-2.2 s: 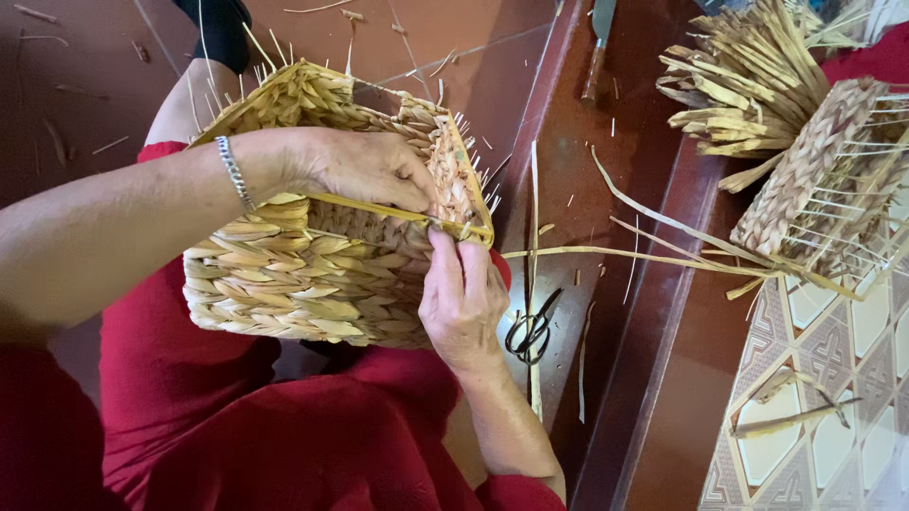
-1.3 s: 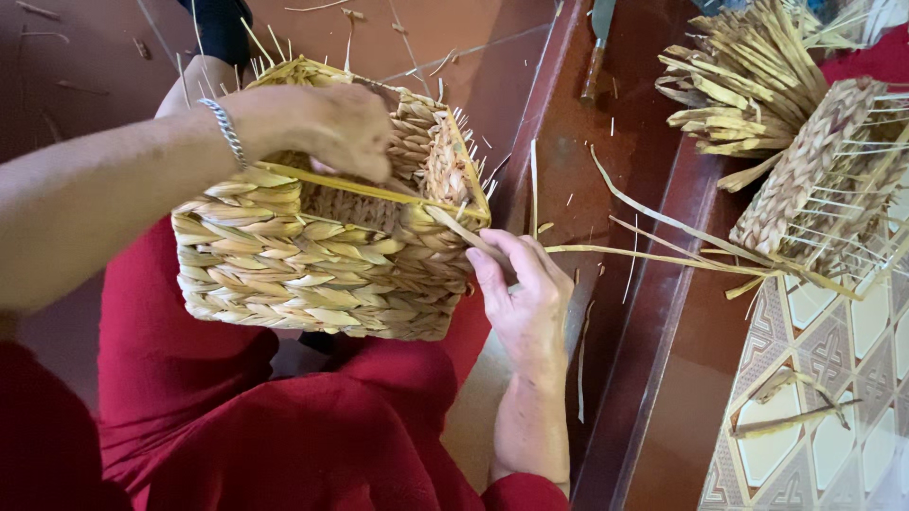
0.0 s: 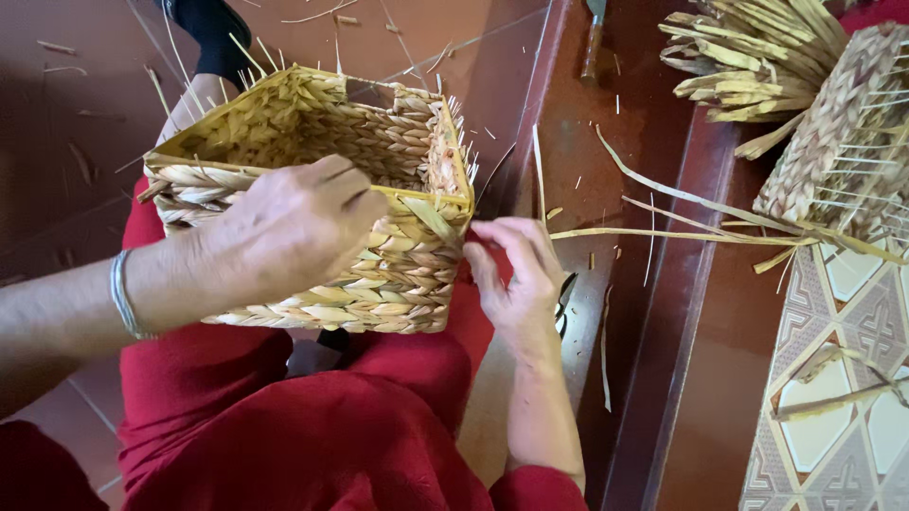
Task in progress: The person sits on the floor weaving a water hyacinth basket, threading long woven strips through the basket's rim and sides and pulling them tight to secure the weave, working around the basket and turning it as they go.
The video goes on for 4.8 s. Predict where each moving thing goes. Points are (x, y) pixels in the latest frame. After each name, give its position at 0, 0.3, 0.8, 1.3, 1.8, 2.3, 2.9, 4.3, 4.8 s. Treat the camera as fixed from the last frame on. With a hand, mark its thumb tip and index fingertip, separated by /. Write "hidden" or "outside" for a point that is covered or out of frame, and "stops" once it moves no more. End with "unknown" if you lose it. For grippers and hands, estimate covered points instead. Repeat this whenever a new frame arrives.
woven water hyacinth basket with handle cutouts: (315, 206) (314, 204) (313, 200) (317, 200) (319, 212) (314, 212) (316, 205) (330, 201) (363, 185)
pale water hyacinth strip: (433, 223) (427, 213) (450, 240) (446, 246) (453, 247) (464, 204) (510, 255) (464, 276) (425, 312)
left hand: (360, 233)/(368, 215) (410, 216)/(430, 187) (431, 225)/(447, 202) (402, 236)/(417, 215) (432, 198)/(427, 193) (432, 192)/(434, 192) (437, 205)/(444, 201) (420, 209)/(423, 193) (359, 229)/(368, 206)
right hand: (468, 241)/(480, 222) (444, 206)/(448, 182) (490, 216)/(505, 195) (466, 203)/(479, 216) (465, 281)/(478, 259) (509, 190)/(511, 190) (651, 283)/(670, 269) (512, 338)/(522, 301) (646, 165)/(640, 163)

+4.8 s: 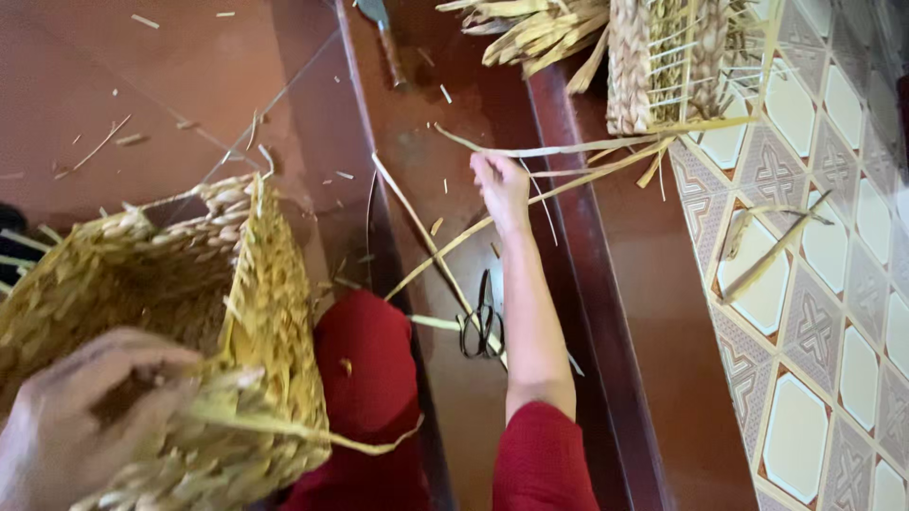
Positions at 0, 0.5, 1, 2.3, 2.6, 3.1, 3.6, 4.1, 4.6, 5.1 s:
woven water hyacinth basket with handle cutouts: (163, 348) (185, 257) (200, 209) (56, 417) (66, 403) (102, 389) (107, 383) (90, 388) (102, 379) (103, 384)
pale water hyacinth strip: (305, 430) hidden hidden hidden hidden (329, 361) (310, 402) (287, 385) (281, 370) (235, 260)
long yellowish water hyacinth strip: hidden hidden outside (276, 358) (276, 337) (298, 342) (337, 305) (239, 298) (244, 281) (262, 284)
left hand: (182, 394)/(183, 364) (218, 357)/(219, 332) (251, 286)/(249, 263) (219, 407)/(210, 378) (229, 388)/(223, 359) (255, 318)/(255, 299) (261, 322)/(269, 307) (238, 308)/(270, 305) (262, 305)/(280, 295) (148, 168)/(152, 189)
right hand: (475, 156)/(471, 154) (501, 17)/outside outside (243, 335)/(232, 329) (258, 341)/(239, 335) (376, 378)/(381, 366) (289, 342)/(283, 339) (263, 353)/(249, 343) (260, 346)/(263, 330) (266, 338)/(273, 330)

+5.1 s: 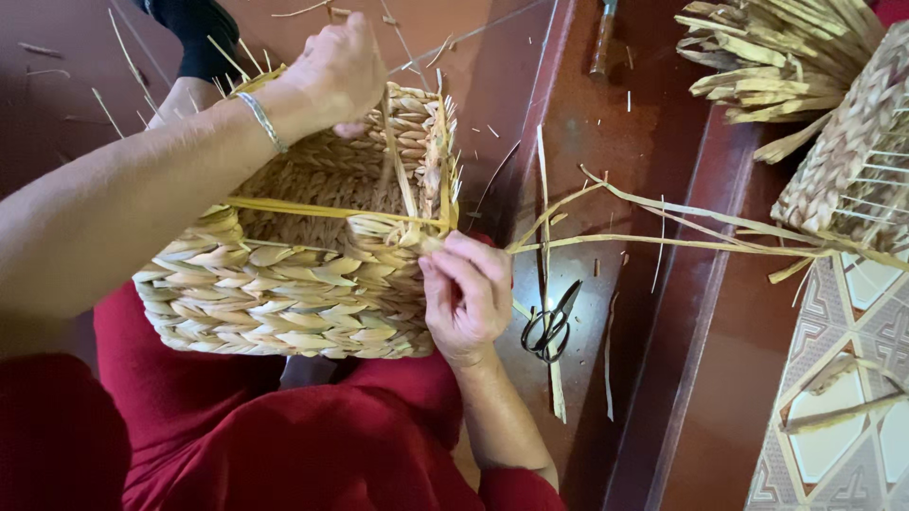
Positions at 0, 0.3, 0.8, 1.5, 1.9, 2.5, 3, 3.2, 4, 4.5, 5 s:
woven water hyacinth basket with handle cutouts: (301, 227) (299, 226) (305, 212) (291, 213) (287, 211) (285, 207) (286, 210) (285, 213) stops
pale water hyacinth strip: (401, 170) (377, 176) (449, 152) (381, 135) (374, 133) (412, 131) (491, 221) (512, 224) (457, 213) (491, 203) (433, 209)
long yellowish water hyacinth strip: (537, 224) (570, 201) (570, 201) (570, 201) (570, 201) (570, 201) (534, 198) (528, 208) (478, 241) (447, 259) (583, 217)
left hand: (383, 58)/(372, 76) (422, 73)/(421, 71) (399, 215)/(394, 226) (388, 231)/(387, 231) (393, 221)/(407, 217) (406, 205)/(421, 178) (377, 226)/(399, 200) (381, 243)/(407, 217) (410, 212)/(386, 221) (400, 213)/(399, 212) (398, 207)/(400, 217)
right hand: (425, 256)/(446, 254) (467, 268)/(472, 247) (446, 250)/(437, 221) (436, 243)/(425, 225) (426, 229)/(433, 213) (439, 226)/(441, 220) (573, 235)/(580, 236) (581, 232)/(599, 227) (481, 203)/(487, 208) (427, 265)/(460, 214) (455, 201)/(454, 196)

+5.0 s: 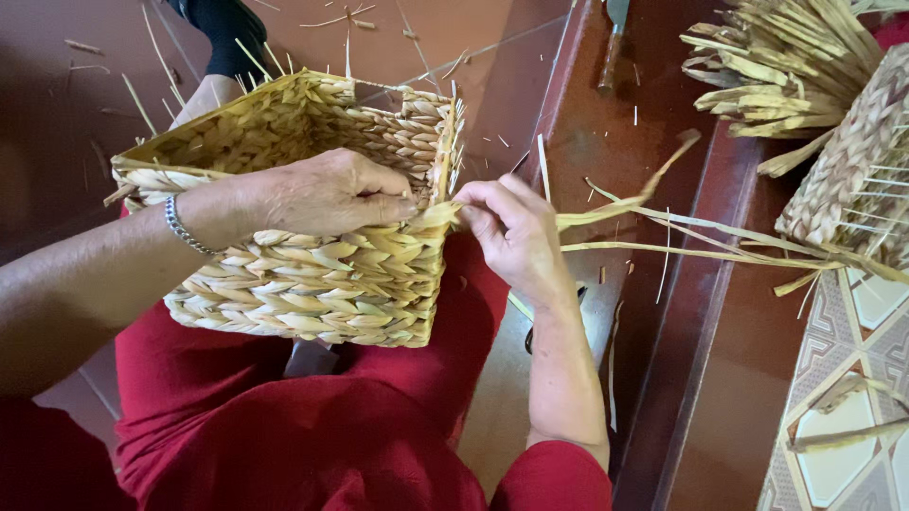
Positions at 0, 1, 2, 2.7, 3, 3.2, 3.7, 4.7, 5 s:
woven water hyacinth basket with handle cutouts: (298, 213) (342, 213) (391, 184) (378, 175) (377, 175) (379, 173) stops
pale water hyacinth strip: (443, 213) (428, 182) (330, 194) (347, 203) (344, 197) (337, 198) (338, 218) (343, 175) (337, 171)
long yellowish water hyacinth strip: (582, 217) (422, 153) (367, 148) (401, 126) (408, 142) (407, 144) (414, 168) (431, 179) (432, 176)
left hand: (410, 210)/(411, 221) (282, 151)/(284, 164) (257, 153)/(258, 141) (272, 178)/(276, 150) (289, 162)/(271, 139) (276, 169)/(268, 149) (283, 153)/(279, 145) (315, 152)/(303, 150) (302, 155)/(296, 146)
right hand: (464, 206)/(463, 201) (506, 177)/(506, 179) (504, 163)/(521, 151) (305, 132)/(304, 120) (312, 145)/(321, 131) (304, 147)/(334, 141) (311, 174)/(331, 180) (331, 132)/(351, 136) (335, 142)/(358, 144)

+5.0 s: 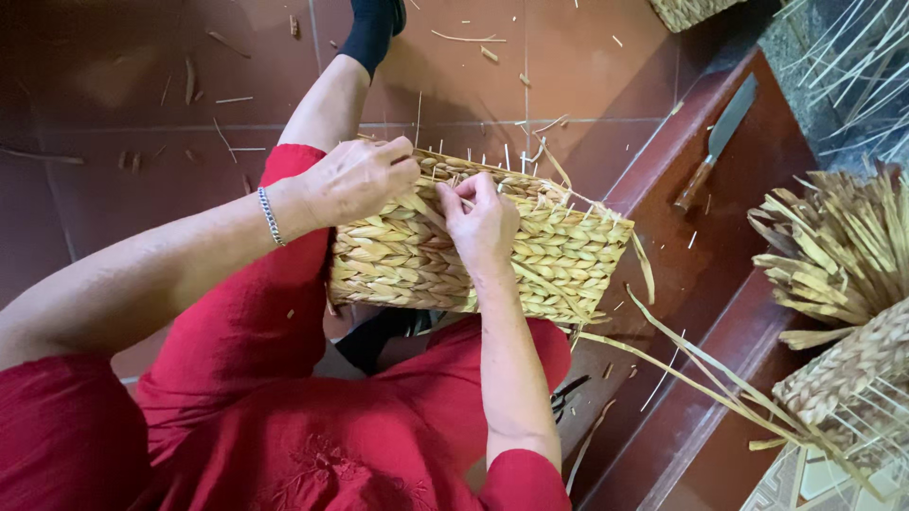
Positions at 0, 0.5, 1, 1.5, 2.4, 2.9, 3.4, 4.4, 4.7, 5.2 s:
woven water hyacinth basket with handle cutouts: (476, 234) (476, 236) (475, 234) (476, 238) (476, 240) (476, 239) (478, 241) (476, 243) (469, 250) (446, 258)
pale water hyacinth strip: (429, 213) (414, 219) (435, 224) (454, 192) (444, 229) (448, 211) (462, 227) (450, 220) (453, 225) (459, 229)
long yellowish water hyacinth strip: (543, 284) (532, 308) (552, 311) (551, 289) (534, 294) (541, 301) (558, 323) (544, 313) (554, 321) (483, 287)
left hand: (403, 184)/(401, 175) (397, 178)/(390, 178) (412, 173)/(420, 168) (409, 203)/(424, 188) (419, 183)/(419, 176) (428, 181)/(435, 177) (437, 215)/(440, 191) (450, 187)/(442, 182) (444, 187)/(440, 185) (420, 188)/(411, 186)
right hand: (441, 186)/(461, 197) (432, 224)/(442, 231) (474, 233)/(484, 225) (465, 198)/(476, 198) (442, 214)/(455, 225) (454, 228)/(465, 218) (479, 180)/(486, 184) (470, 214)/(482, 229) (477, 220)/(493, 234) (585, 313)/(587, 321)

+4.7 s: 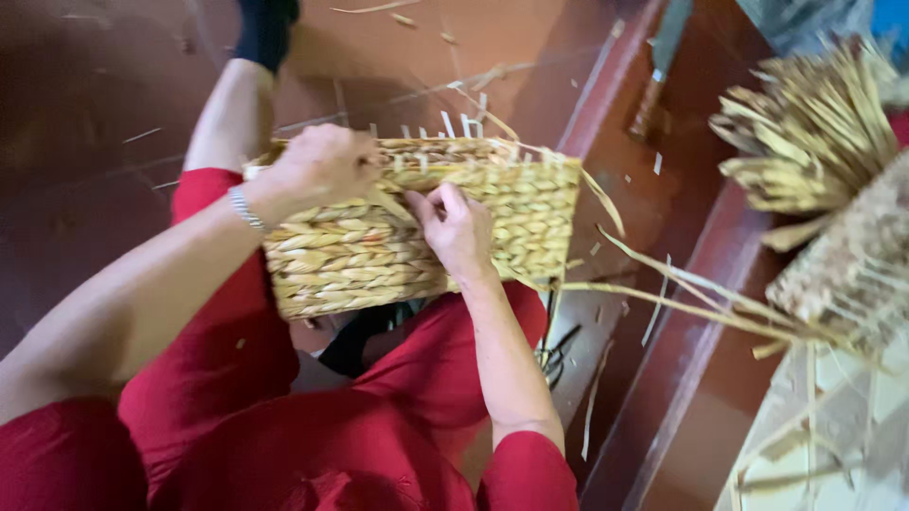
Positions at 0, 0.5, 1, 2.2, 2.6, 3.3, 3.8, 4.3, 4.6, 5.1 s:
woven water hyacinth basket with handle cutouts: (415, 227) (398, 241) (371, 233) (373, 223) (403, 222) (398, 213) stops
pale water hyacinth strip: (393, 206) (403, 208) (356, 212) (362, 263) (391, 248) hidden hidden hidden hidden hidden
long yellowish water hyacinth strip: (518, 278) (443, 261) (397, 260) (355, 280) hidden hidden hidden hidden hidden hidden
tan water hyacinth strip: hidden hidden hidden (720, 154) (610, 202) (567, 236) (392, 215) (392, 220) (390, 205) (406, 210)
left hand: (372, 168)/(369, 167) (347, 176)/(339, 176) (317, 173)/(306, 174) (300, 223)/(300, 208) (340, 207)/(343, 194) (339, 236)/(347, 216) (352, 201)/(365, 172) (363, 217)/(383, 190) (366, 230)/(383, 200) (385, 214)/(390, 195)
right hand: (413, 194)/(434, 205) (556, 261)/(561, 268) (603, 266)/(606, 266) (632, 112)/(638, 99) (473, 199)/(473, 183) (365, 205)/(372, 198) (392, 239)/(403, 226) (410, 241)/(414, 233) (405, 201)/(411, 199) (414, 205)/(425, 204)

